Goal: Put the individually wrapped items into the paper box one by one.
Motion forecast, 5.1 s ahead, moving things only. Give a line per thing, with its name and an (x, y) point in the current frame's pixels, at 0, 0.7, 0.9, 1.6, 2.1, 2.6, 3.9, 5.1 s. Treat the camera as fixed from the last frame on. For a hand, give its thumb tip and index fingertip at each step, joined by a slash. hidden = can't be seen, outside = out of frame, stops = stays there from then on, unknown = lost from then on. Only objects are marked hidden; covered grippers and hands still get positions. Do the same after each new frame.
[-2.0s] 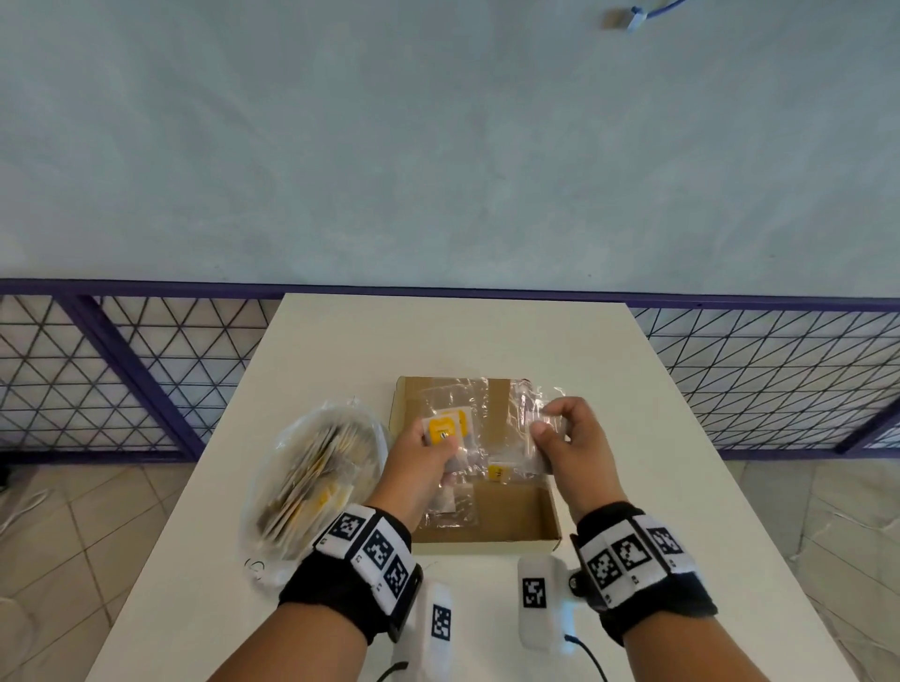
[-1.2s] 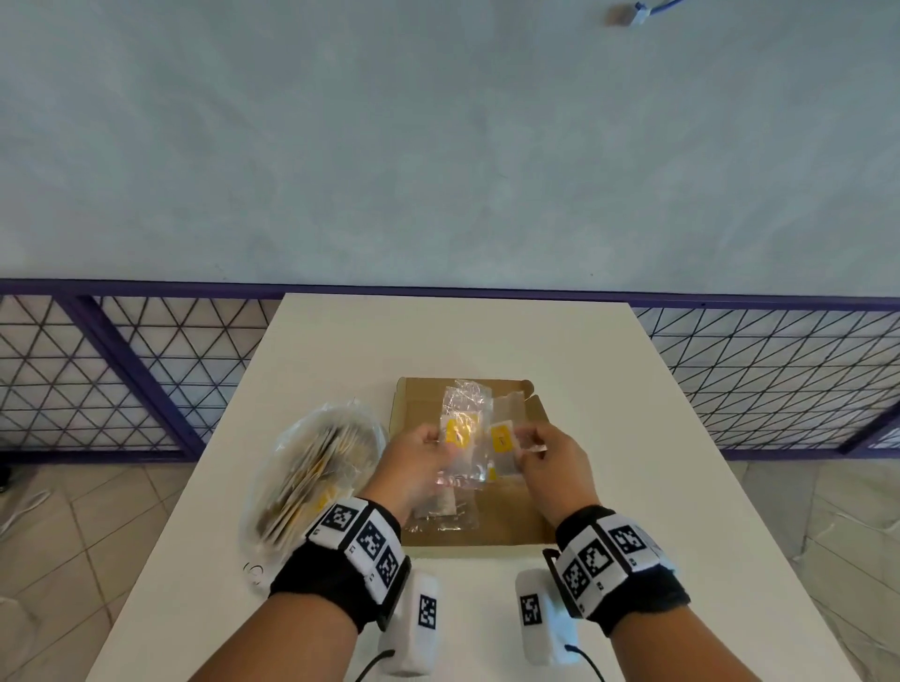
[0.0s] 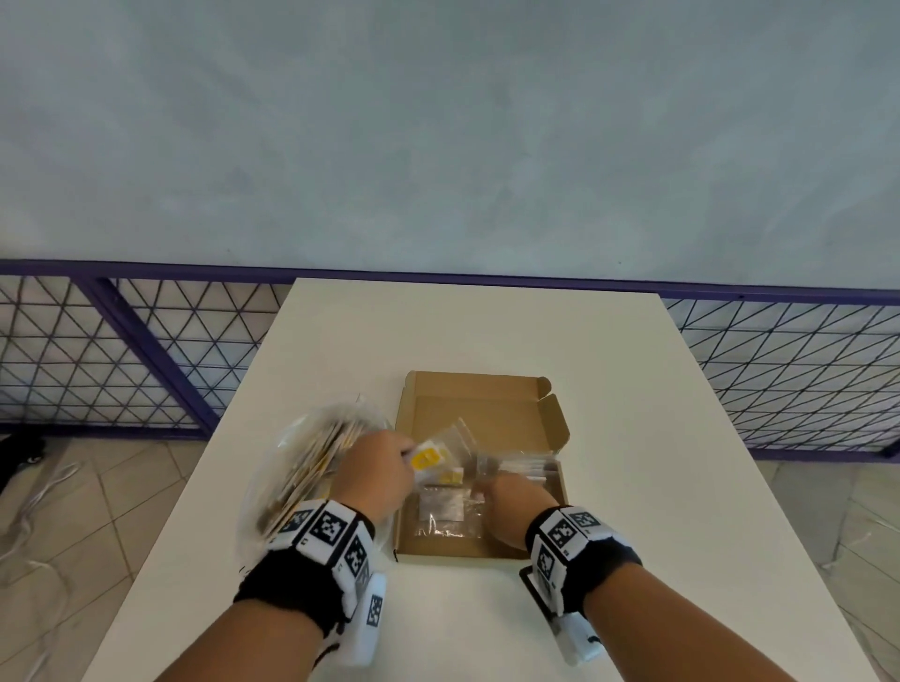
wrapped tea bag with yellow tag: (437, 453) (419, 435) (420, 437) (442, 516) (451, 512) (443, 477) (458, 462) (447, 467)
wrapped tea bag with yellow tag: (517, 470) (517, 470) (517, 470) (517, 470) (515, 470) (514, 469) (475, 433) (516, 470)
left hand: (406, 457)/(417, 473) (391, 453)/(384, 463) (393, 454)/(388, 468) (415, 506)/(427, 502) (425, 506)/(435, 502) (416, 480)/(429, 466) (463, 465)/(468, 452) (467, 495)/(479, 478)
right hand: (489, 507)/(472, 496) (483, 517)/(456, 498) (488, 537)/(460, 504) (479, 503)/(475, 497) (484, 452)/(473, 458) (519, 493)/(506, 487) (487, 468)/(485, 468) (528, 497)/(510, 477)

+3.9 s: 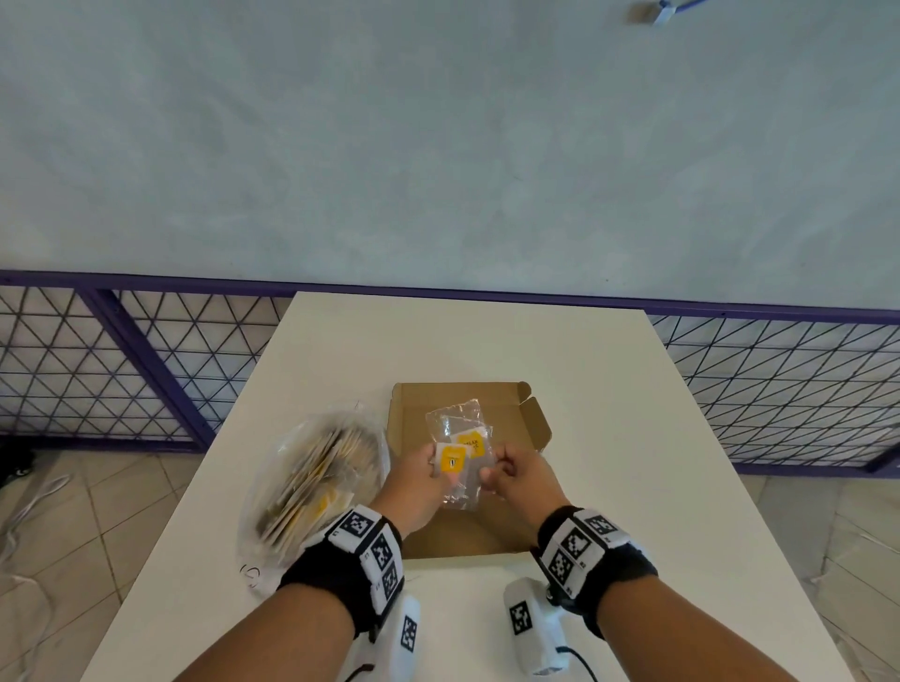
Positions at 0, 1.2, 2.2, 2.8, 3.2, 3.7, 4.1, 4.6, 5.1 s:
wrapped tea bag with yellow tag: (453, 463) (442, 470) (435, 474) (435, 479) (425, 488) (425, 488) hidden hidden hidden
wrapped tea bag with yellow tag: (468, 436) (508, 473) (498, 486) (498, 486) (498, 486) (498, 486) hidden hidden hidden
wrapped tea bag with yellow tag: hidden hidden hidden hidden (335, 507) (342, 460) (401, 485) (450, 478) (458, 456)
wrapped tea bag with yellow tag: hidden hidden hidden hidden hidden hidden (416, 464) (463, 469) (506, 454)
left hand: (457, 468)/(461, 456) (461, 498)/(472, 482) (424, 525)/(446, 492) (415, 476)/(415, 470) (325, 497)/(311, 514) (358, 474)/(361, 485) (395, 496)/(384, 454) (425, 496)/(429, 488) (458, 475)/(440, 488)
right hand: (480, 472)/(478, 471) (519, 500)/(502, 482) (511, 486)/(472, 438) (511, 477)/(486, 419) (453, 513)/(435, 471) (328, 520)/(354, 455) (417, 499)/(431, 459) (480, 484)/(487, 481) (518, 464)/(526, 467)

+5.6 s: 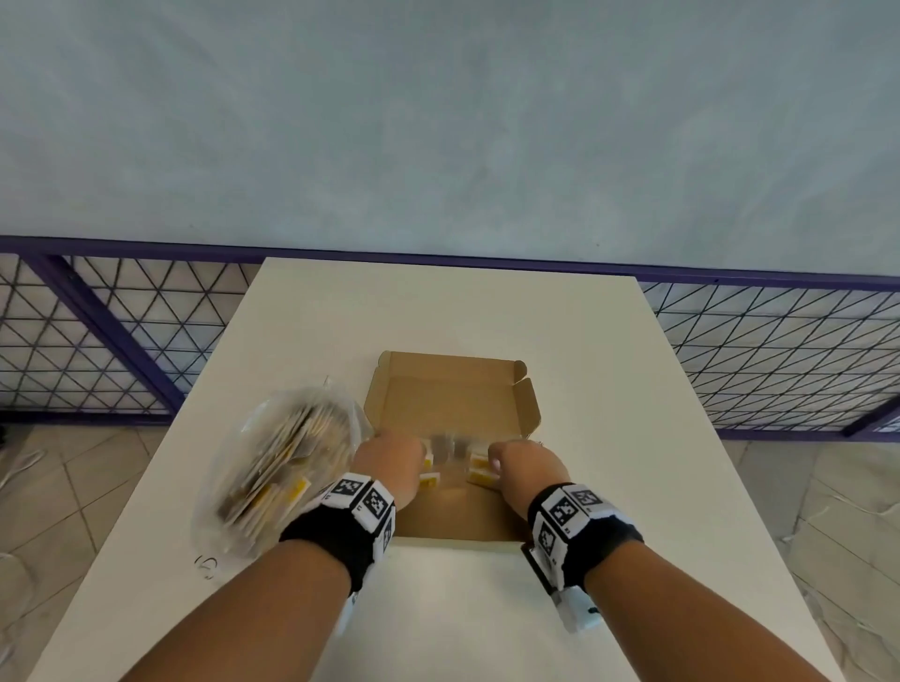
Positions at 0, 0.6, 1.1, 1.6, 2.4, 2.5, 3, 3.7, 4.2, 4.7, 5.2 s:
wrapped tea bag with yellow tag: (427, 475) (419, 455) (410, 464) (395, 472) stops
wrapped tea bag with yellow tag: hidden hidden hidden hidden (345, 467) (372, 461) (401, 470) (413, 478) (403, 465) (381, 440) (404, 436)
wrapped tea bag with yellow tag: hidden hidden hidden hidden hidden hidden hidden (284, 464) (274, 455) (300, 452) (304, 456)
left hand: (402, 466)/(412, 468) (440, 470)/(454, 457) (399, 481)/(404, 482) (311, 483)/(303, 474) (313, 455)/(321, 472) (318, 500)/(310, 505) (298, 512)/(299, 515) (246, 480)/(249, 446) (209, 440)/(220, 423) (254, 448)/(279, 428) (284, 440)/(293, 451)
right hand: (514, 471)/(494, 462) (497, 474)/(481, 463) (506, 495)/(497, 486) (435, 493)/(422, 481) (361, 461)/(358, 477) (387, 462)/(381, 469) (406, 461)/(414, 496) (424, 481)/(424, 437) (415, 486)/(397, 459) (373, 503)/(375, 436) (424, 443)/(424, 469)

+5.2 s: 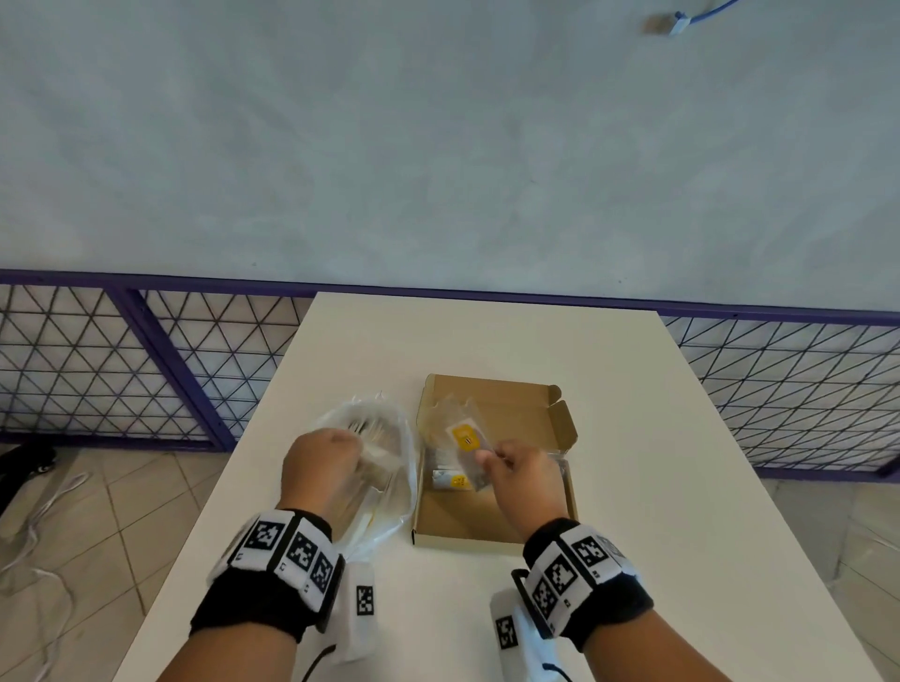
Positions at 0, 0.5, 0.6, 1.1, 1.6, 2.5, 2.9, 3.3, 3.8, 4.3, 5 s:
wrapped tea bag with yellow tag: (464, 440) (482, 466) (496, 455) (522, 462) (529, 475) (535, 479) (536, 483) (536, 483) hidden hidden hidden
wrapped tea bag with yellow tag: (374, 458) (457, 437) (448, 429) (473, 462) (470, 473) (460, 475) (452, 481) (452, 481) (452, 481) (452, 481) hidden
wrapped tea bag with yellow tag: hidden (343, 464) (343, 464) (343, 464) (343, 464) (343, 464) (352, 462) (359, 447) (447, 451) (470, 461) (505, 466)
wrapped tea bag with yellow tag: hidden hidden hidden hidden hidden hidden hidden hidden (374, 470) (393, 465) (487, 469)
left hand: (359, 443)/(368, 452) (450, 443)/(442, 465) (438, 431)/(429, 463) (453, 460)/(469, 470) (450, 460)/(454, 468) (454, 489)/(455, 491) (357, 478)/(331, 472) (363, 448)/(373, 429) (374, 482)/(379, 464) (376, 449)/(380, 471) (482, 452)/(500, 458)
right hand: (481, 447)/(481, 471) (486, 461)/(478, 464) (520, 464)/(504, 460) (563, 463)/(535, 460) (561, 491)/(546, 481) (542, 507)/(525, 503) (488, 494)/(467, 486) (410, 482)/(415, 444) (459, 457)/(453, 445) (499, 451)/(485, 448) (508, 433)/(487, 480)

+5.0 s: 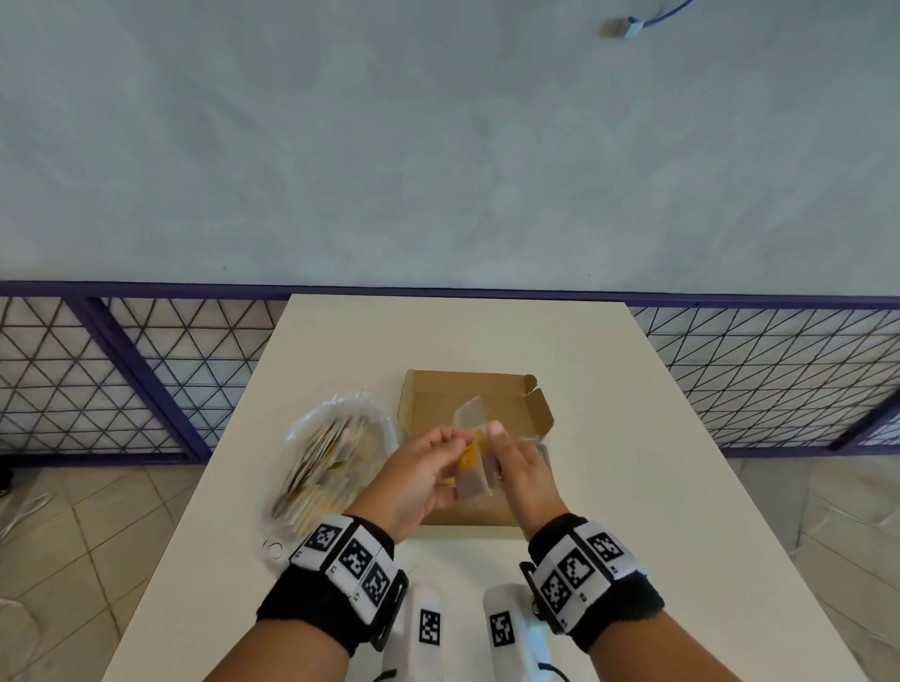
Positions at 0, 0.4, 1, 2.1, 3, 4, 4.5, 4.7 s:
wrapped tea bag with yellow tag: (485, 450) (509, 447) (496, 483) (513, 473) hidden (519, 467) stops
wrapped tea bag with yellow tag: (468, 456) (465, 454) (449, 490) (476, 484) (461, 437) (454, 458) (441, 462) (442, 465)
left hand: (462, 440)/(480, 444) (460, 457)/(459, 443) (443, 502)/(443, 480) (450, 475)/(457, 467) (449, 469)/(453, 444) (430, 453)/(447, 453) (439, 501)/(442, 498) (434, 496)/(437, 497)
right hand: (487, 419)/(468, 464) (503, 445)/(500, 454) (511, 480)/(498, 488) (538, 468)/(528, 466) (483, 456)/(477, 445) (518, 489)/(506, 492) (521, 500)/(503, 491) (524, 499)/(511, 497)

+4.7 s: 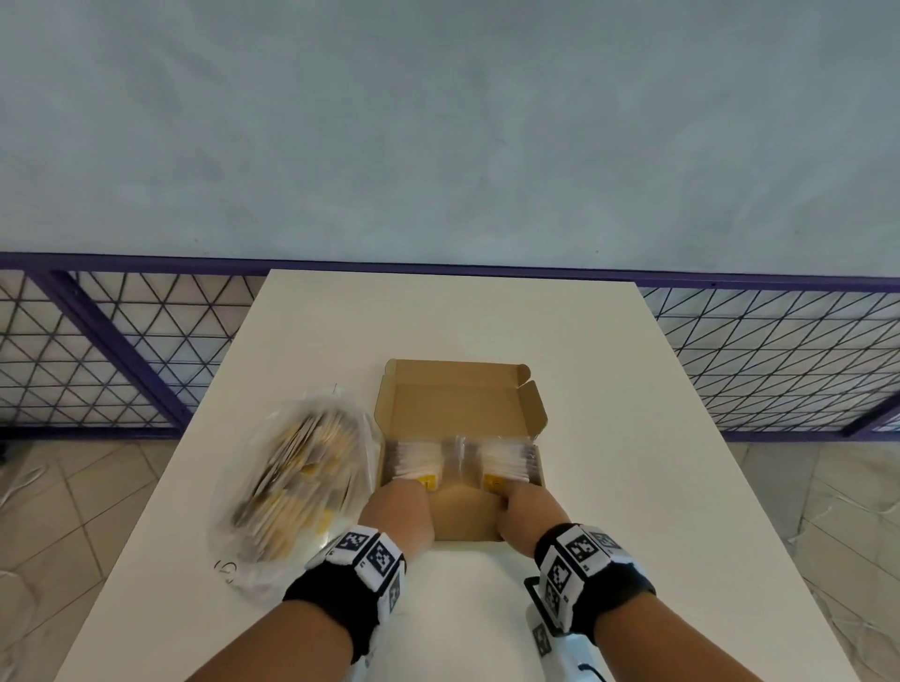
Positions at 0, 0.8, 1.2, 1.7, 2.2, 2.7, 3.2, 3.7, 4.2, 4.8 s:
wrapped tea bag with yellow tag: (419, 475) (405, 490) (405, 490) (405, 490) (405, 490) (405, 490) (405, 490) (405, 490) (405, 490) hidden
bunch of wrapped tea bags: hidden hidden (298, 442) (350, 462) (367, 466) (384, 470) (294, 481) (308, 490) (343, 472) (383, 494)
bunch of wrapped tea bags: hidden hidden hidden (357, 462) (427, 465) (472, 456) (462, 463) (447, 466) (446, 473) (465, 496)
left hand: (411, 507)/(416, 505) (291, 500)/(293, 504) (283, 473)/(290, 473) (347, 445)/(363, 469) (374, 475)/(346, 444) (392, 471)/(404, 452) (309, 497)/(300, 507) (300, 455)/(292, 507) (332, 459)/(336, 470) (383, 479)/(375, 492)
right hand: (511, 511)/(498, 505) (422, 515)/(402, 511) (368, 497)/(365, 468) (349, 494)/(345, 472) (409, 479)/(403, 472) (471, 463)/(461, 458) (463, 465)/(457, 455) (451, 469)/(451, 455) (454, 475)/(444, 491) (480, 477)/(480, 497)

